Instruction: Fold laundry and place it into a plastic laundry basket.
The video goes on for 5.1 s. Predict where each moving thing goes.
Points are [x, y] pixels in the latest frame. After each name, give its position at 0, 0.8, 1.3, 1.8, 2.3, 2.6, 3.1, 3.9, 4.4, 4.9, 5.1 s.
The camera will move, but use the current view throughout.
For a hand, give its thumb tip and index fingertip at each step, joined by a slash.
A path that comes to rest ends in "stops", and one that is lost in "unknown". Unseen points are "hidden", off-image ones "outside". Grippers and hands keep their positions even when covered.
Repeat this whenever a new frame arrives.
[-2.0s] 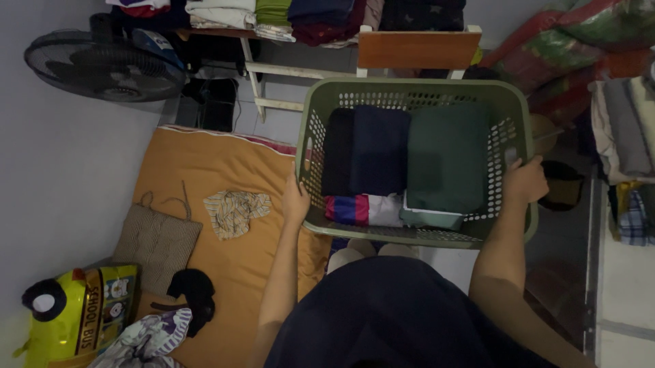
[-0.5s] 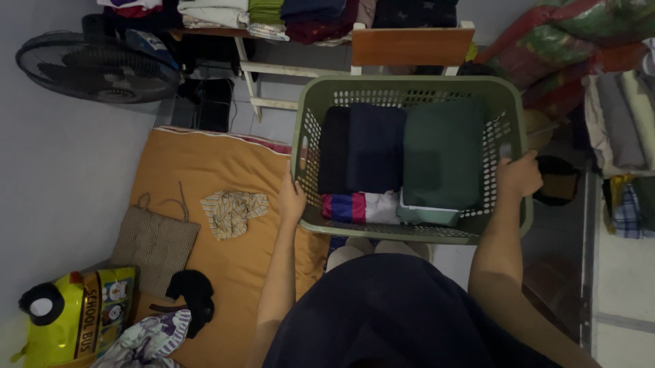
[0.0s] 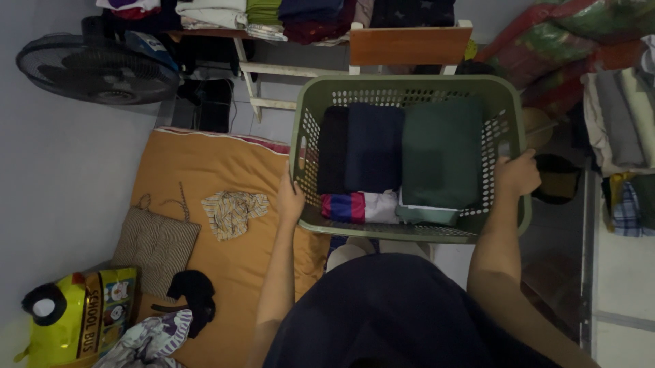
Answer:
green plastic laundry basket: [408, 158] [409, 154] [410, 151] [406, 143] [405, 133] [407, 128] [413, 123] [439, 120] [437, 117] [431, 117] [419, 117]
left hand: [294, 182]/[284, 159] [296, 179]/[285, 157] [294, 176]/[283, 154] [293, 172]/[281, 153] [296, 170]/[279, 148] [309, 175]/[291, 154] [420, 173]/[418, 162] [423, 165]/[421, 159] [422, 161]/[418, 156] [410, 161]/[407, 158] [408, 161]/[406, 158]
right hand: [507, 159]/[528, 155] [507, 158]/[529, 152] [507, 154]/[532, 148] [504, 143]/[526, 140] [502, 138]/[515, 131] [501, 135]/[517, 122] [500, 132]/[518, 116] [514, 129]/[517, 113] [504, 130]/[502, 115] [495, 136]/[491, 123] [510, 167]/[505, 153]

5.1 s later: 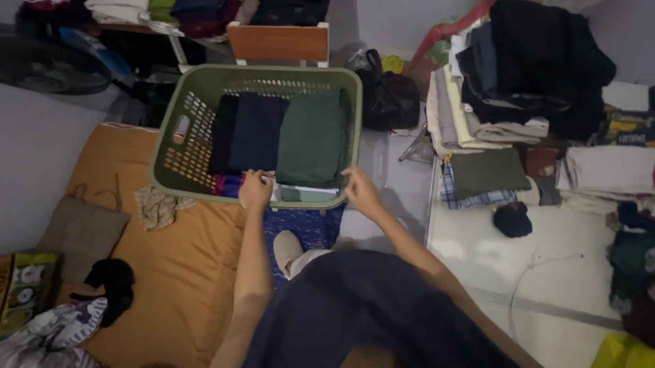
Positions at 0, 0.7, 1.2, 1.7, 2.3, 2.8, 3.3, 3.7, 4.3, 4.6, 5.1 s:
green plastic laundry basket: [259, 136] [273, 122] [274, 120] [272, 118] [269, 121] [263, 125] [264, 130] [241, 125] stops
folded olive green cloth: [489, 172] [489, 172] [489, 172] [489, 172] [507, 165] [559, 173] [523, 148] [405, 138] [349, 156] [337, 162] [329, 166]
left hand: [267, 178]/[267, 175] [273, 170]/[275, 166] [276, 171]/[277, 167] [275, 171]/[276, 168] [273, 172]/[274, 169] [271, 173]/[271, 171] [273, 168]/[273, 167] [345, 181]/[348, 179] [324, 173]/[355, 169] [319, 167]/[345, 160] [321, 167]/[334, 161]
right hand: [349, 186]/[343, 173] [497, 194]/[497, 196] [475, 164]/[510, 144] [466, 168]/[499, 151] [502, 160]/[516, 158] [576, 186]/[587, 183] [554, 176]/[546, 152] [436, 153]/[424, 139] [378, 161]/[365, 154] [364, 167]/[359, 152] [365, 174]/[357, 159]

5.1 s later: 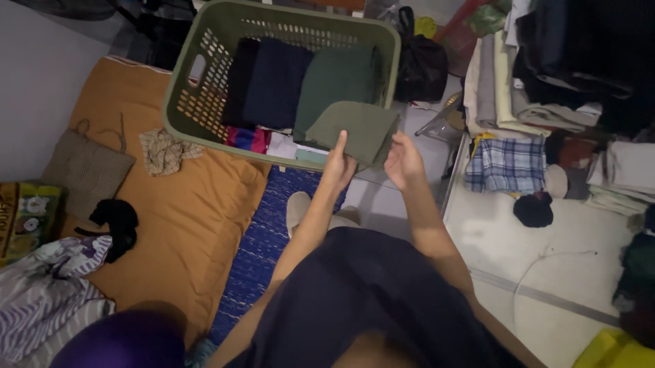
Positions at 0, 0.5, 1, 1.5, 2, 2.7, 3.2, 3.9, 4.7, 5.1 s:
green plastic laundry basket: [285, 85] [285, 85] [285, 85] [285, 85] [316, 104] [327, 100] [318, 97] [316, 97] stops
folded olive green cloth: [354, 131] [363, 134] [399, 134] [409, 145] [415, 148] [432, 147] stops
left hand: [342, 131]/[356, 124] [373, 151]/[370, 138] [375, 168]/[375, 151] [326, 142]/[323, 130] [233, 112]/[209, 94] [256, 114]/[243, 116] [256, 110]/[247, 110] [253, 117]/[237, 107] [251, 115]/[239, 112] [251, 114]/[236, 106]
right hand: [393, 139]/[383, 123] [383, 140]/[384, 128] [420, 138]/[415, 136] [424, 146]/[444, 129] [424, 146]/[426, 143] [438, 147]/[451, 153] stops

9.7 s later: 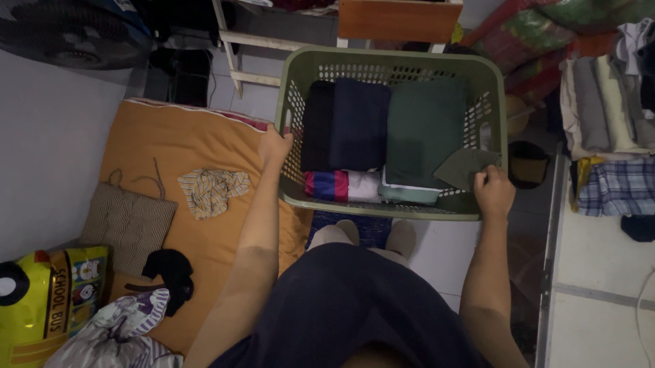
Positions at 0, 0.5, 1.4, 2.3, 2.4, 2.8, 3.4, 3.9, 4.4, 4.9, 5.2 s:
green plastic laundry basket: [391, 133] [392, 131] [400, 126] [396, 136] [394, 139] [389, 145] [389, 147] [380, 143] [378, 147] [386, 138] [395, 136]
folded olive green cloth: [466, 169] [466, 167] [465, 160] [329, 165] [335, 180] [336, 191] [333, 195] [320, 196] [323, 199] [317, 193] [331, 165]
left hand: [288, 134]/[271, 125] [288, 133]/[273, 126] [296, 127]/[282, 119] [295, 127]/[280, 114] [293, 130]/[282, 121] [291, 138]/[281, 129] [289, 141]/[277, 129] [287, 142]/[273, 130] [289, 141]/[271, 126] [284, 135]/[276, 130] [285, 139]/[273, 132]
right hand: [484, 171]/[486, 173] [486, 169]/[487, 171] [468, 166]/[479, 159] [345, 163]/[344, 166] [349, 178]/[347, 182] [349, 190]/[345, 186] [348, 192]/[350, 194] [342, 198]/[337, 191] [335, 208]/[303, 198] [334, 199]/[318, 194] [357, 192]/[351, 180]

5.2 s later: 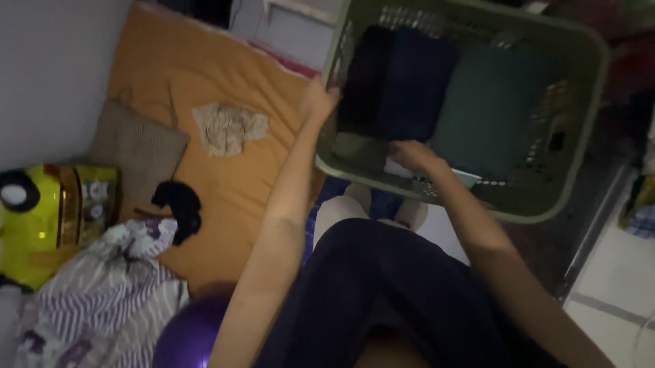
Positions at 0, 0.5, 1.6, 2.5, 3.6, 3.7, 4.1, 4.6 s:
green plastic laundry basket: [457, 104] [459, 104] [466, 54] [482, 41] [459, 40] [456, 41] [465, 37] [462, 39]
left hand: [336, 88]/[322, 78] [341, 84]/[329, 79] [394, 99]/[390, 91] [489, 98]/[468, 108] [463, 99]/[447, 104] stops
right hand: [396, 159]/[390, 146] [551, 151]/[573, 135] [570, 122]/[601, 96] [563, 123]/[603, 96] outside outside outside outside

